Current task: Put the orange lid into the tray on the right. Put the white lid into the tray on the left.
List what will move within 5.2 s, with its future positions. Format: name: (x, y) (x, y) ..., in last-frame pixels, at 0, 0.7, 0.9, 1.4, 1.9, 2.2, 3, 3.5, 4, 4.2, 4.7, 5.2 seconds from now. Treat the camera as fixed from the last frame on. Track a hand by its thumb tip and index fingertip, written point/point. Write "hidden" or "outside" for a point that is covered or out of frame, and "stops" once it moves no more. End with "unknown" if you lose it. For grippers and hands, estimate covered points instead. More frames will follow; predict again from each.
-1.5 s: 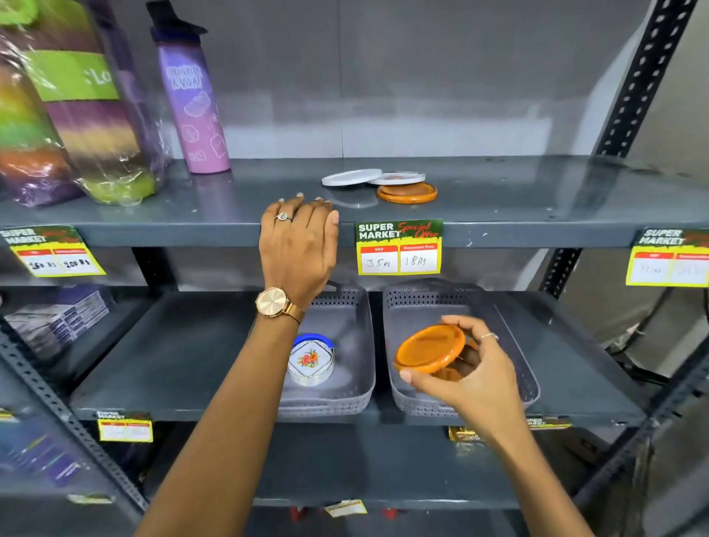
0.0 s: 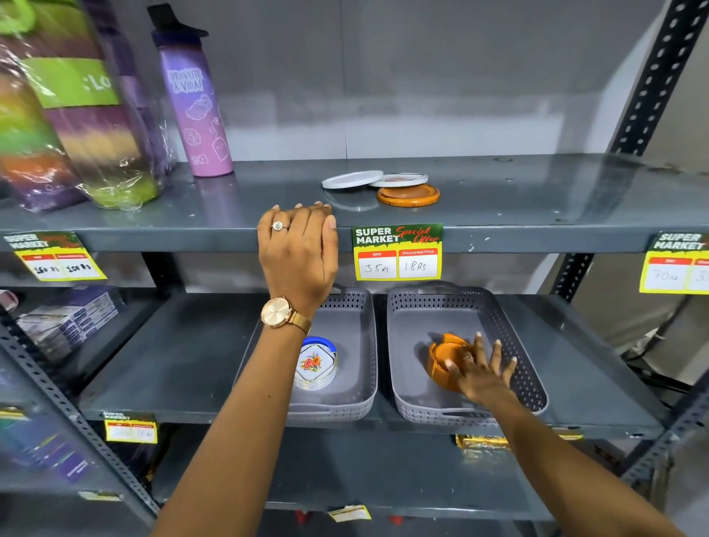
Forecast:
white floral lid: (352, 179) (352, 179) (352, 179) (342, 178) (327, 131) (372, 155) (312, 358) (308, 360) (309, 355) stops
left hand: (321, 214)/(317, 210) (321, 214)/(320, 209) (323, 216)/(321, 213) (323, 215)/(322, 212) (323, 221)/(323, 212) (325, 229)/(318, 208) (316, 221)/(305, 204) (316, 221)/(306, 205) (316, 221)/(307, 206) (315, 220)/(306, 206) (316, 198)/(304, 201) (314, 211)/(304, 212)
right hand: (446, 360)/(462, 345) (394, 346)/(406, 263) (392, 225)/(393, 179) (325, 191)/(355, 162) (311, 157)/(324, 84) (338, 208)/(373, 103) (296, 380)/(323, 355) (296, 379)/(316, 359) (313, 374)/(319, 360) (315, 371)/(321, 358) (312, 338)/(306, 299) (362, 168)/(389, 160)

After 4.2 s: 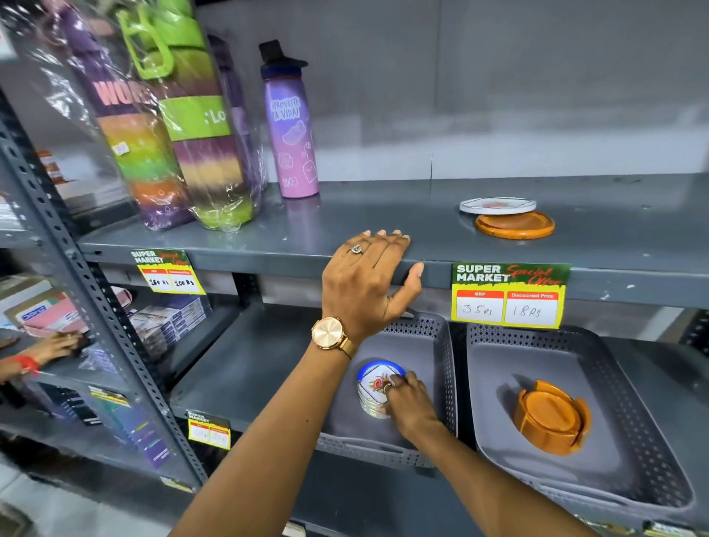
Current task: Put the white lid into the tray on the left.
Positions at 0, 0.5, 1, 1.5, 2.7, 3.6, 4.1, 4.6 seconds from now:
white floral lid: (497, 205) (497, 205) (497, 205) (483, 206) (437, 406) (375, 393) (379, 380) (382, 384)
left hand: (410, 252)/(398, 235) (417, 231)/(397, 230) (410, 243)/(395, 241) stops
right hand: (387, 404)/(393, 390) (407, 388)/(398, 339) (463, 195)/(493, 186) (452, 214)/(494, 201) (419, 460)/(432, 384) (363, 415)/(375, 384) (380, 396)/(380, 375) (394, 382)/(397, 346)

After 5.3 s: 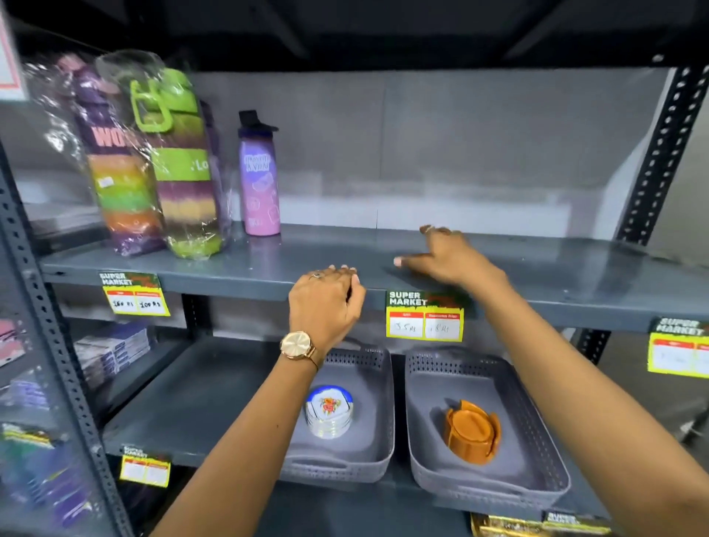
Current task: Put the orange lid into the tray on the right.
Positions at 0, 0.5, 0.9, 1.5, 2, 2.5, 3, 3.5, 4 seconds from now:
round orange lid: hidden hidden (434, 261) (440, 282) (453, 406) (465, 431) (464, 420) (464, 416) (470, 418)
right hand: (395, 260)/(421, 240) (403, 266)/(432, 248) (414, 263)/(446, 247) (420, 304)/(447, 259) (432, 426)/(450, 397) (443, 450)/(458, 433) (457, 427)/(472, 423) (467, 427)/(462, 423) (461, 441)/(459, 417)

